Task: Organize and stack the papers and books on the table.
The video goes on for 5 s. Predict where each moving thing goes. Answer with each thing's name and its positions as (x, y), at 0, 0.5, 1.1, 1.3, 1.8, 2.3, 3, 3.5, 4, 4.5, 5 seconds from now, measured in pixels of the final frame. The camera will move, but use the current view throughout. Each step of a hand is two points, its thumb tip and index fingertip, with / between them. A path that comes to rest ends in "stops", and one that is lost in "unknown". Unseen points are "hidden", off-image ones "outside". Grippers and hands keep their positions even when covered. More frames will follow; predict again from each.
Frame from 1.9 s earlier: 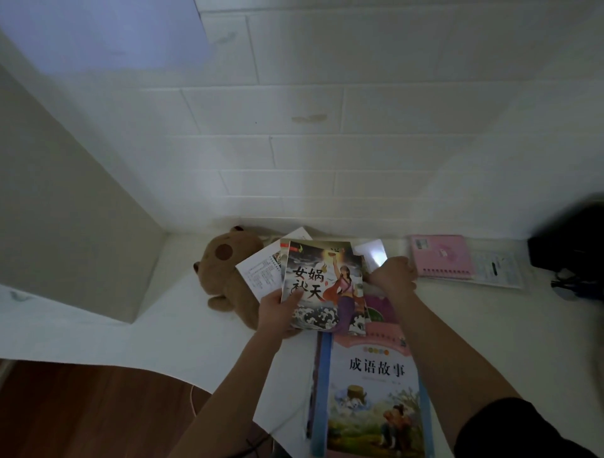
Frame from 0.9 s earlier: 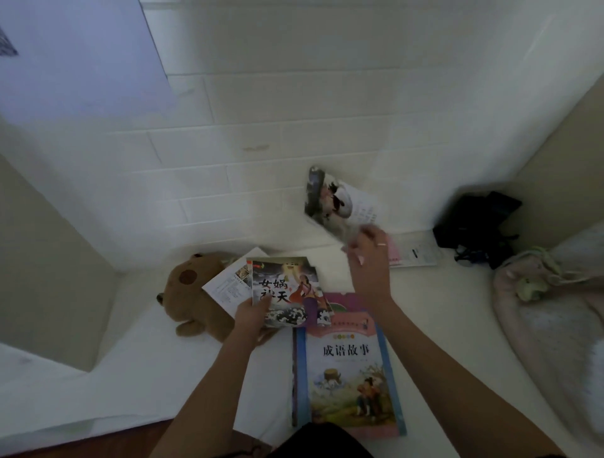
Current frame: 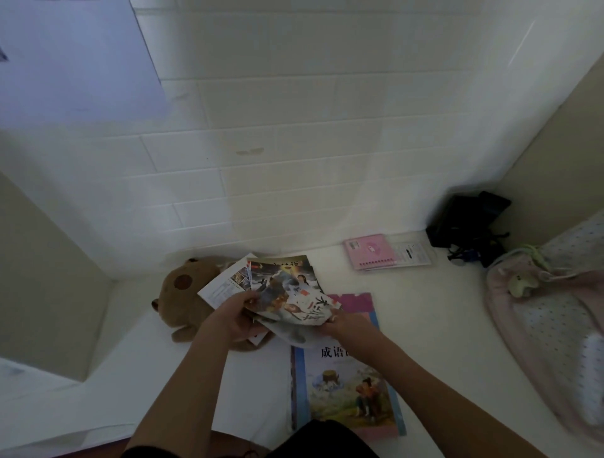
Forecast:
bunch of picture booklets with dark 女娲补天 cover: (283, 268) (285, 267) (279, 273) (285, 276) (306, 262) (322, 270) (326, 258) (332, 242) hidden hidden hidden
木兰从军 picture booklet: (293, 304) (303, 305) (312, 325) (312, 327) (315, 312) (324, 317) (341, 314) (330, 334) hidden hidden hidden
大禹治水 picture booklet with white back: (226, 284) (226, 284) (226, 284) (226, 284) (226, 284) (251, 295) (306, 288) (323, 289) (339, 298) (339, 304) (346, 323)
left hand: (264, 296)/(271, 302) (270, 318)/(275, 311) (286, 307)/(279, 311) (278, 313)/(278, 312) (279, 299)/(285, 287) (246, 286)/(217, 271) (338, 295)/(329, 294) (303, 269)/(275, 252) (336, 287)/(331, 281) (334, 296)/(330, 291) (334, 310)/(326, 321)
right hand: (334, 340)/(315, 328) (321, 299)/(333, 302) (324, 280)/(308, 270) (318, 277)/(313, 269) (327, 278)/(333, 284) (340, 288)/(349, 289) (347, 267)/(335, 282) (343, 283)/(337, 283) (377, 267)/(360, 269) (363, 278)/(357, 282) (357, 313)/(379, 317)

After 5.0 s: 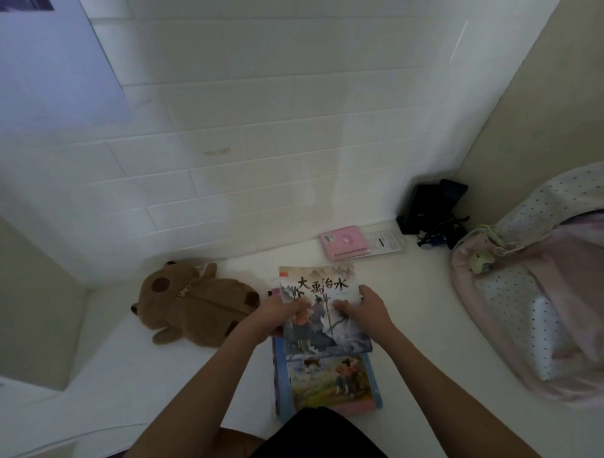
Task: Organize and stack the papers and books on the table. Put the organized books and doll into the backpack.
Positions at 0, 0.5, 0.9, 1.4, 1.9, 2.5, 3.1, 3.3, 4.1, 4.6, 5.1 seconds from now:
大禹治水 picture booklet with white back: (323, 310) (322, 352) (322, 359) (325, 376) stops
brown capybara plush: (195, 304) (195, 304) (195, 304) (195, 304) (195, 304) (195, 304) (195, 304) (195, 304) (193, 302) (301, 310) (333, 306)
small pink spiral notebook: (343, 243) (343, 243) (343, 243) (343, 243) (343, 243) (349, 240) (315, 253) stops
left hand: (310, 298)/(304, 310) (300, 334)/(288, 358) (304, 312)/(284, 307) (315, 305)/(298, 307) (352, 261)/(345, 236) (343, 261)/(340, 237) (302, 267)/(291, 249) (257, 277)/(248, 279) (253, 275)/(238, 293) (359, 332)/(342, 329) (398, 280)/(398, 278)
right hand: (333, 300)/(353, 302) (333, 338)/(356, 332) (328, 331)/(336, 314) (341, 312)/(339, 305) (364, 290)/(362, 279) (365, 278)/(363, 269) (340, 280)/(338, 268) (320, 282)/(317, 271) (342, 294)/(340, 283) (362, 302)/(361, 292) (403, 275)/(395, 258)

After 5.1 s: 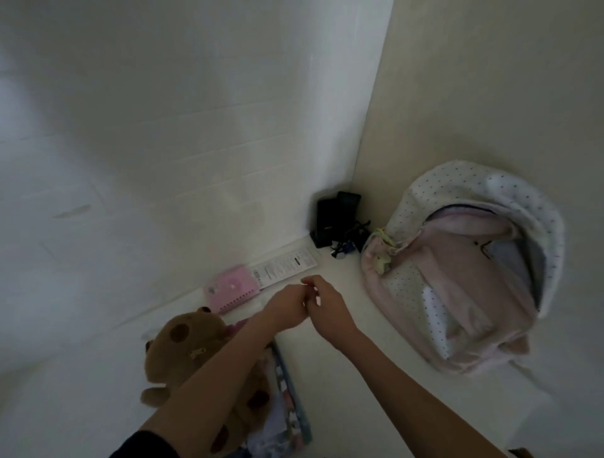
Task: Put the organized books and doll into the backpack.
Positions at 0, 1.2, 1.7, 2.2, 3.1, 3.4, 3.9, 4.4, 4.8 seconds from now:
大禹治水 picture booklet with white back: (274, 425) (274, 425) (274, 425) (274, 425) (274, 425) (274, 425) (274, 425) (262, 443) outside
stack of large books with blue and pink 成语故事 cover: (296, 420) (296, 420) (296, 420) (296, 420) (296, 420) (296, 420) (296, 420) (285, 410) (286, 426)
brown capybara plush: (203, 373) (203, 373) (203, 373) (203, 373) (203, 373) (203, 373) (203, 373) (209, 381) (229, 387)
pink and white polka-dot backpack: (462, 269) (395, 233) (352, 315) (365, 321) (346, 325) (343, 323) (354, 322) stops
left hand: (309, 300)/(310, 297) (396, 192)/(396, 200) (344, 244)/(360, 248) (326, 207)/(336, 201) (318, 293)/(318, 292) (312, 317)/(306, 293) (231, 295)/(223, 288) (212, 344)/(181, 354) (233, 351)/(192, 359)
right hand: (308, 296)/(300, 281) (470, 210)/(472, 217) unknown

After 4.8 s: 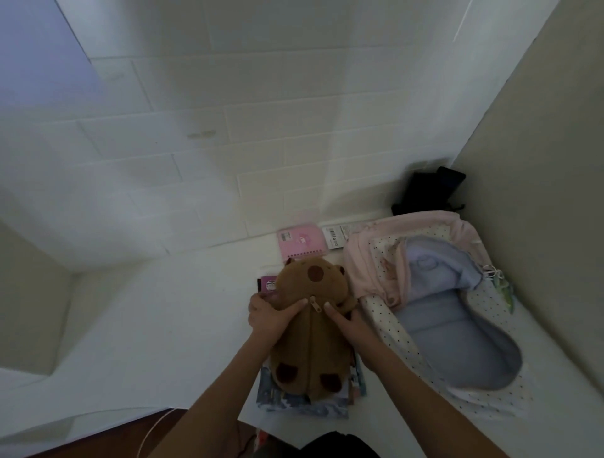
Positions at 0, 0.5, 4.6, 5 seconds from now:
大禹治水 picture booklet with white back: (302, 404) (301, 412) hidden (474, 397)
stack of large books with blue and pink 成语故事 cover: (357, 378) (354, 380) hidden (491, 411)
brown capybara plush: (312, 327) (310, 333) hidden (460, 316)
pink and white polka-dot backpack: (434, 304) (434, 304) (442, 240) (454, 243)
left hand: (307, 298)/(266, 294) (303, 309)/(268, 315) (481, 203)/(485, 208) (475, 198)/(480, 200)
right hand: (320, 301)/(333, 295) (320, 312)/(325, 307) unknown

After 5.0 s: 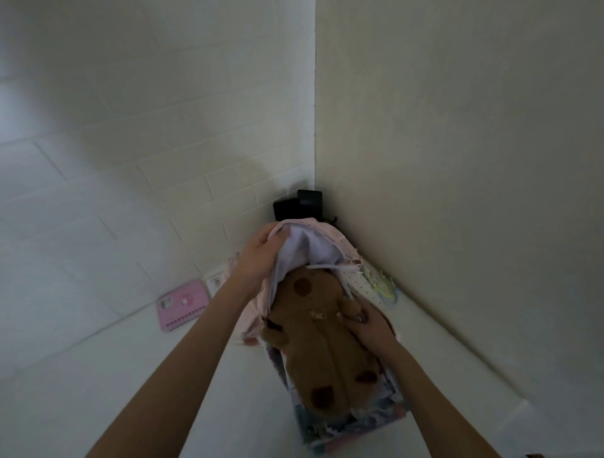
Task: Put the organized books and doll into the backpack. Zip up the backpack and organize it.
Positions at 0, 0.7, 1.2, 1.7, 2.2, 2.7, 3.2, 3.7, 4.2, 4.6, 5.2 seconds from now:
大禹治水 picture booklet with white back: (354, 420) (344, 418) (325, 379) (309, 348) (288, 352) hidden hidden hidden hidden hidden hidden
stack of large books with blue and pink 成语故事 cover: (363, 433) (358, 426) (335, 389) (316, 360) (287, 369) hidden hidden hidden hidden hidden hidden
brown capybara plush: (319, 340) (308, 343) (310, 327) (312, 312) (304, 317) hidden hidden hidden hidden hidden hidden
pink and white polka-dot backpack: (307, 264) (309, 282) (300, 292) (304, 295) (302, 321) (249, 338) (115, 381) (117, 419) (163, 403) (161, 407) (152, 416)
left hand: (285, 225)/(294, 224) (333, 237)/(336, 243) (354, 302)/(360, 304) (319, 240)/(324, 245) (313, 250)/(315, 252) (251, 225)/(263, 229) unknown
right hand: (337, 315)/(340, 300) (318, 309)/(325, 302) unknown

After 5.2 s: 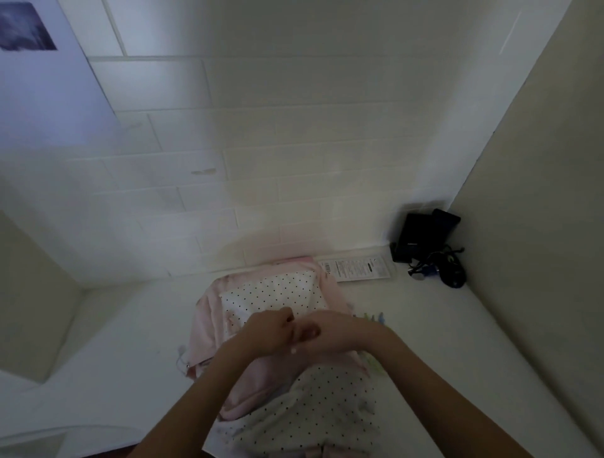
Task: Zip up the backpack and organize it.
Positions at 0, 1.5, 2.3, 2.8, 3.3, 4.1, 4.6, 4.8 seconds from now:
small pink spiral notebook: (295, 274) (295, 274) (288, 264) (290, 260) (281, 251) (270, 299) hidden hidden
pink and white polka-dot backpack: (281, 359) (278, 340) (271, 319) (271, 320) (282, 329) (282, 358) (268, 355) (269, 354)
left hand: (291, 321)/(287, 323) (282, 293)/(267, 299) (304, 299)/(281, 293) (303, 296)/(282, 291) (304, 293)/(289, 296) (273, 286)/(257, 289) (283, 275)/(262, 282) (279, 280)/(257, 280)
right hand: (290, 347)/(294, 346) (299, 253)/(295, 255) (293, 265)/(312, 255) (285, 265)/(315, 253) (294, 255)/(297, 250) (285, 296)/(275, 295) (274, 304)/(271, 299) (276, 292)/(274, 290)

